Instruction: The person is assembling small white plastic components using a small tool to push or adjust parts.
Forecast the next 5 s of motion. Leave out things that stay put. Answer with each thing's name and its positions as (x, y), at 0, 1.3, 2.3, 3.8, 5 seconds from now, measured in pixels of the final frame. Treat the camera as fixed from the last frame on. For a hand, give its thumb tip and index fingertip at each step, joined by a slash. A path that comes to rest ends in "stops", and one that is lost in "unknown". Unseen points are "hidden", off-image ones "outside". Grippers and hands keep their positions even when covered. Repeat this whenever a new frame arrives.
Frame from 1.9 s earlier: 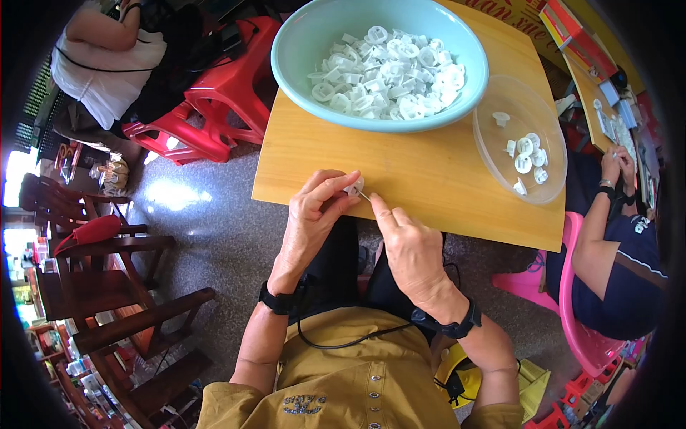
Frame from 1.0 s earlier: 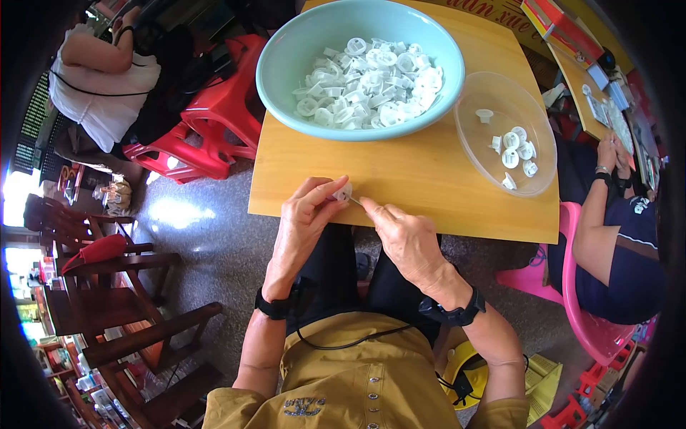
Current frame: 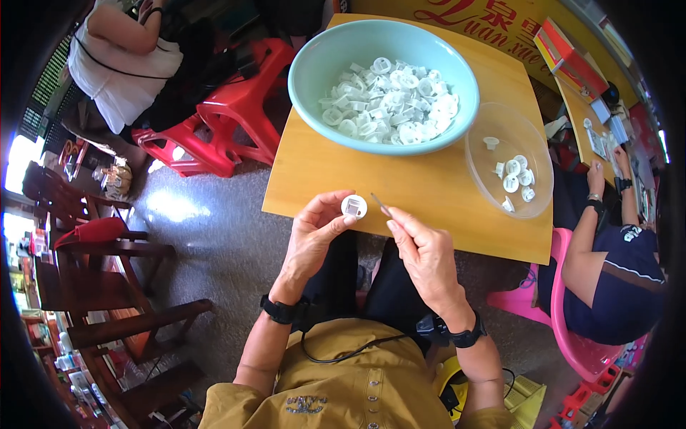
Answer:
small screwdriver with dark blue handle: (387, 212) (373, 210) (374, 207) (378, 211) (368, 220)
right hand: (391, 223)/(388, 209) (394, 231)/(381, 205) (390, 218)/(379, 205) (386, 214)/(375, 216) (376, 234)/(374, 216)

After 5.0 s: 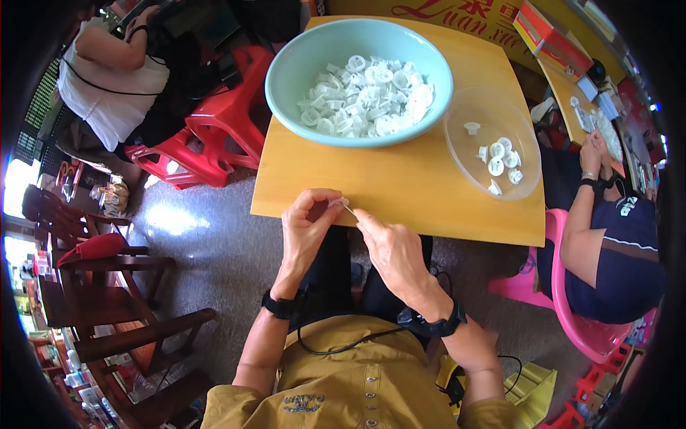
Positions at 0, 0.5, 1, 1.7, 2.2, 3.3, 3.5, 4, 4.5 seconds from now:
small screwdriver with dark blue handle: (355, 216) (401, 207) (402, 203) (487, 187) (508, 174) (380, 109) (370, 107) (365, 188) (380, 213)
round white plastic component: (339, 203) (368, 207) (379, 205) (469, 168) (481, 137) stops
round white plastic component: hidden hidden hidden hidden hidden hidden hidden (347, 187) (353, 217)
left hand: (340, 205)/(338, 195) (366, 214)/(360, 195) (376, 212)/(375, 195) (341, 208)/(338, 193) (336, 205)/(340, 199) (348, 208)/(353, 204) (351, 208)/(354, 203) (329, 210)/(336, 189) (341, 225)/(346, 207)
right hand: (363, 228)/(361, 211) (388, 219)/(394, 214) (393, 215)/(399, 211) (476, 179)/(481, 178) (492, 177)/(498, 177) (365, 115)/(371, 107) (364, 116)/(369, 108) (358, 200)/(360, 186) (365, 229)/(370, 209)

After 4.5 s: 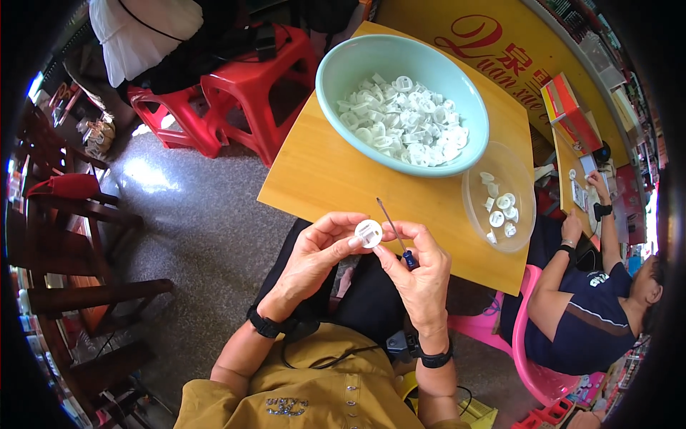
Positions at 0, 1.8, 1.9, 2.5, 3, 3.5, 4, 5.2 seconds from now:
small screwdriver with dark blue handle: (398, 236) (385, 230) (386, 229) (395, 225) (386, 225) hidden hidden (374, 216)
round white plastic component: (369, 233) (362, 239) (364, 238) (372, 238) (370, 237) (358, 225) (359, 224) (356, 201)
left hand: (355, 238)/(362, 220) (356, 235)/(360, 225) (357, 235)/(360, 224) (365, 249)/(367, 225) (363, 246)/(367, 223) (347, 229)/(356, 206) (357, 236)/(358, 203) (354, 212)/(354, 189)
right hand: (379, 247)/(389, 230) (371, 242)/(373, 235) (372, 242)/(373, 235) (375, 235)/(378, 236) (371, 236)/(378, 235) (497, 370)/(477, 386) outside (381, 228)/(379, 218)

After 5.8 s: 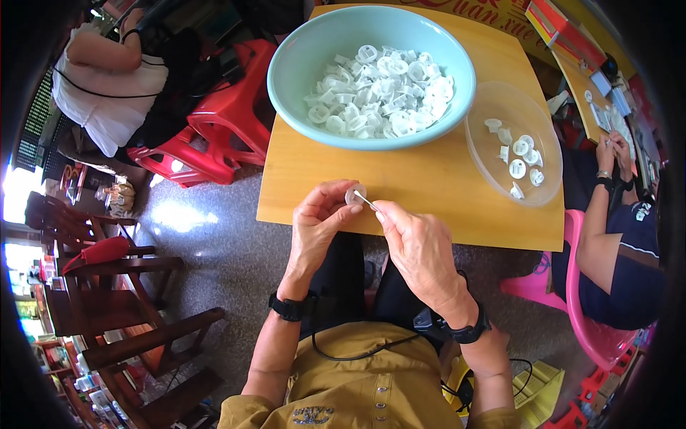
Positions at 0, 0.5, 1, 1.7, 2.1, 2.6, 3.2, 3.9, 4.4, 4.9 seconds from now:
small screwdriver with dark blue handle: (373, 207) (374, 207) (377, 208) (384, 200) (377, 194) (370, 197) (399, 198) (384, 200) (376, 214) (376, 216)
left hand: (356, 208)/(351, 183) (355, 207)/(351, 182) (358, 209)/(355, 184) (357, 199)/(361, 178) (358, 198)/(362, 180) (359, 196)/(364, 179) (357, 197)/(361, 173) (358, 218)/(358, 188) (356, 213)/(358, 186) unknown
right hand: (383, 214)/(379, 207) (384, 215)/(382, 212) (387, 214)/(383, 211) (393, 204)/(391, 209) (388, 207)/(390, 209) (389, 230)/(386, 202) (403, 209)/(405, 207) (385, 210)/(382, 216) (386, 222)/(382, 215) (384, 221)/(380, 216)

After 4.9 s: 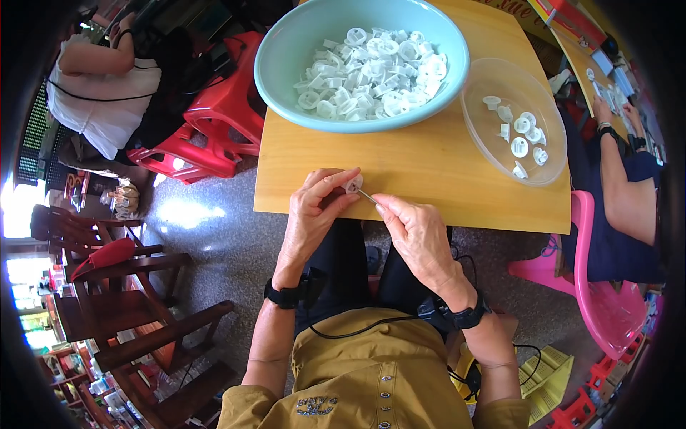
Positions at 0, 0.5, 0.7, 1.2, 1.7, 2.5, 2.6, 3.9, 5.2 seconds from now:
small screwdriver with dark blue handle: (374, 201) (368, 198) (366, 197) (375, 196) (371, 198) (371, 197) (371, 197) (378, 209) (388, 199)
round white plastic component: (352, 183) (353, 183) (354, 183) (356, 182) (356, 182) (357, 183) (357, 183) (356, 197) (367, 188)
right hand: (382, 206)/(378, 201) (385, 221)/(380, 196) (384, 219)/(379, 195) (384, 208)/(380, 196) (381, 211)/(376, 196) (383, 214)/(376, 194) (384, 215)/(376, 193) (400, 228)/(389, 206) (397, 206)/(396, 195)

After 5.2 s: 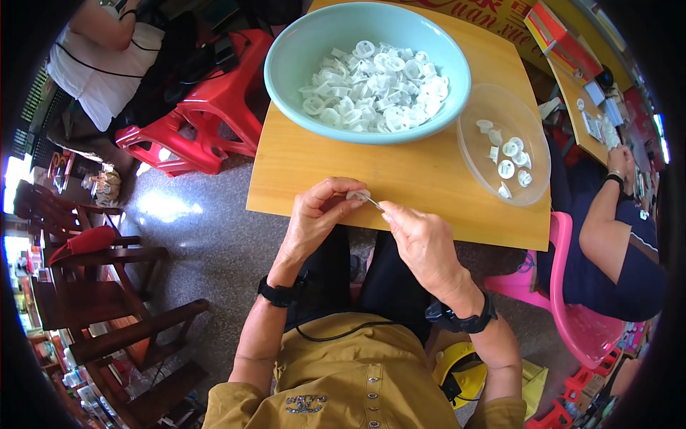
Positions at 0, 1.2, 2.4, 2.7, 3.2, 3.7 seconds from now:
small screwdriver with dark blue handle: (381, 208) (372, 215) (414, 208) (420, 202) (491, 186) (434, 184)
round white plastic component: (358, 196) (354, 196) (371, 196) (386, 203) (467, 162) (481, 119)
left hand: (357, 205)/(361, 187) (353, 202)/(357, 189) (369, 208)/(370, 182) (378, 214)/(383, 188) (323, 178)/(325, 159) (321, 181)/(325, 172)
right hand: (389, 215)/(389, 205) (375, 225)/(374, 214) (400, 219)/(404, 219) (401, 215)/(407, 213) (480, 174)/(485, 172) (439, 197)/(441, 176)

